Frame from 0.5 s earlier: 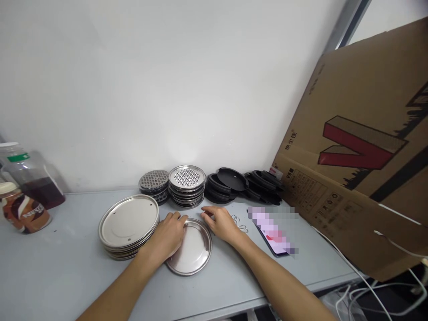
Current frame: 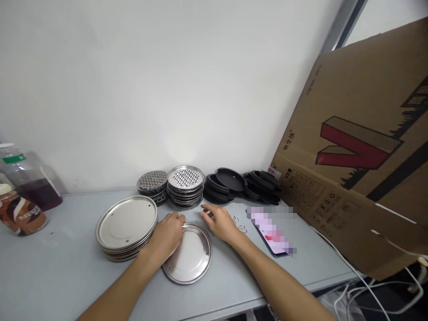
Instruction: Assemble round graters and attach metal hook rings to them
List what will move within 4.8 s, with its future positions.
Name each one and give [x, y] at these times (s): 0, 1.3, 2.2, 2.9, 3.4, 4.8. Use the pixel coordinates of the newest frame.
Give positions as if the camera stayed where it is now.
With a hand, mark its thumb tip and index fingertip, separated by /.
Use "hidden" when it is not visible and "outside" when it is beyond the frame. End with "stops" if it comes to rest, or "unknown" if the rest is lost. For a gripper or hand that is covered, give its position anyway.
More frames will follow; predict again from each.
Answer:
small toothed metal grater disc: [152, 180] [152, 180] [153, 178] [147, 176] [195, 237] [191, 250]
left hand: [182, 227]/[184, 226] [186, 226]/[188, 223] [159, 187]/[150, 178] [150, 182]/[141, 175] [187, 264]/[191, 239] [183, 277]/[194, 224]
right hand: [202, 213]/[199, 207] [202, 214]/[198, 212] [211, 271]/[193, 221] [211, 254]/[200, 214] [211, 211]/[209, 205] [204, 269]/[188, 235]

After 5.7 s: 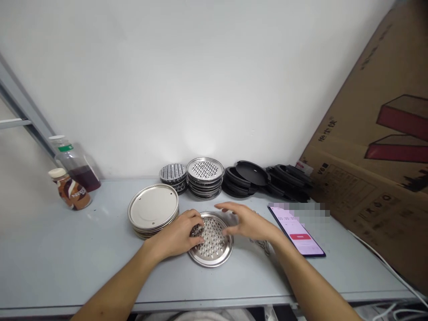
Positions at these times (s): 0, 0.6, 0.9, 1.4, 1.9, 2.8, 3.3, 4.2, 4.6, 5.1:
perforated round metal lid: [205, 169] [205, 169] [205, 169] [205, 169] [205, 169] [205, 169] [204, 169] [208, 155] [227, 178] [217, 232]
left hand: [204, 240]/[206, 229] [206, 255]/[215, 229] [207, 255]/[214, 228] [208, 257]/[214, 229] [209, 258]/[215, 229] [208, 264]/[209, 213] [206, 272]/[209, 213] [205, 273]/[209, 213] [202, 276]/[200, 211] [200, 269]/[188, 211]
right hand: [225, 235]/[215, 207] [229, 246]/[216, 214] [228, 244]/[214, 209] [227, 243]/[214, 213] [227, 236]/[218, 210] [226, 181]/[222, 177] [210, 178]/[205, 179] [220, 162]/[216, 161] [248, 170]/[251, 169] [226, 209]/[229, 216]

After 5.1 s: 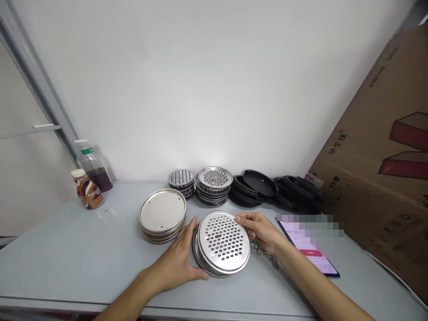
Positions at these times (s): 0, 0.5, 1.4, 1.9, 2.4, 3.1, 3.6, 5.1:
perforated round metal lid: [224, 241] [217, 244] stops
black round plastic holder with orange dot: [259, 183] [259, 183] [259, 183] [259, 183] [259, 183] [259, 183] [260, 184] [251, 227]
left hand: [205, 278]/[195, 217] [203, 280]/[203, 224] [202, 276]/[204, 230] [203, 274]/[210, 237] [202, 274]/[209, 232] [202, 271]/[209, 236] [203, 274]/[209, 236] [202, 273]/[204, 235]
right hand: [234, 218]/[236, 226] [228, 226]/[228, 229] [241, 275]/[226, 227] [240, 272]/[225, 228] [241, 271]/[226, 228] [284, 184]/[284, 181] [270, 185]/[275, 185] [263, 225]/[268, 213]

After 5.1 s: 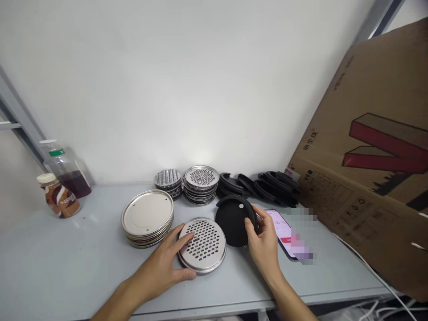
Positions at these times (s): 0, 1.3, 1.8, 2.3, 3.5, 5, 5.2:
black round plastic holder with orange dot: [236, 221] [220, 245] [217, 245] [212, 247] [211, 247] [205, 241] [204, 246]
left hand: [190, 272]/[192, 233] [190, 279]/[195, 234] [194, 280]/[197, 235] [189, 280]/[193, 229] unknown
right hand: [248, 219]/[252, 207] [230, 273]/[219, 218] [227, 274]/[217, 218] [231, 268]/[220, 217] [228, 272]/[218, 217] [222, 235]/[219, 218] [220, 244]/[217, 225]

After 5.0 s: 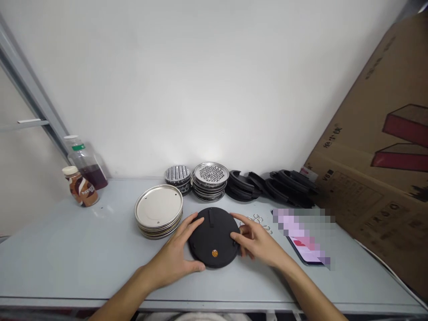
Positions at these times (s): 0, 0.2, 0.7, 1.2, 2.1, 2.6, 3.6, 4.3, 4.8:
small metal hook: hidden hidden hidden hidden hidden hidden [251, 228] [219, 214] [218, 220]
small metal ring: hidden hidden hidden hidden hidden hidden [244, 225] [208, 220] [214, 219]
left hand: [198, 265]/[203, 219] [199, 271]/[206, 226] [199, 273]/[208, 238] [201, 269]/[209, 234] unknown
right hand: [232, 232]/[229, 215] [230, 241]/[227, 222] [226, 243]/[225, 221] [221, 284]/[219, 234] [263, 225]/[258, 222] [259, 236]/[250, 229] [258, 232]/[253, 233] [219, 217]/[215, 213] [217, 222]/[214, 218]

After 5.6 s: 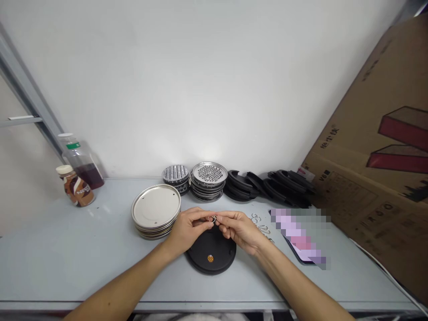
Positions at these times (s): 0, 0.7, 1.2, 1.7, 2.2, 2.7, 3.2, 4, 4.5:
right hand: [217, 219]/[214, 219] [216, 222]/[212, 226] [215, 224]/[212, 223] [213, 225]/[213, 237] [215, 223]/[220, 235] [215, 221]/[227, 236] [217, 220]/[218, 232] [214, 221]/[216, 216] [218, 223]/[215, 226]

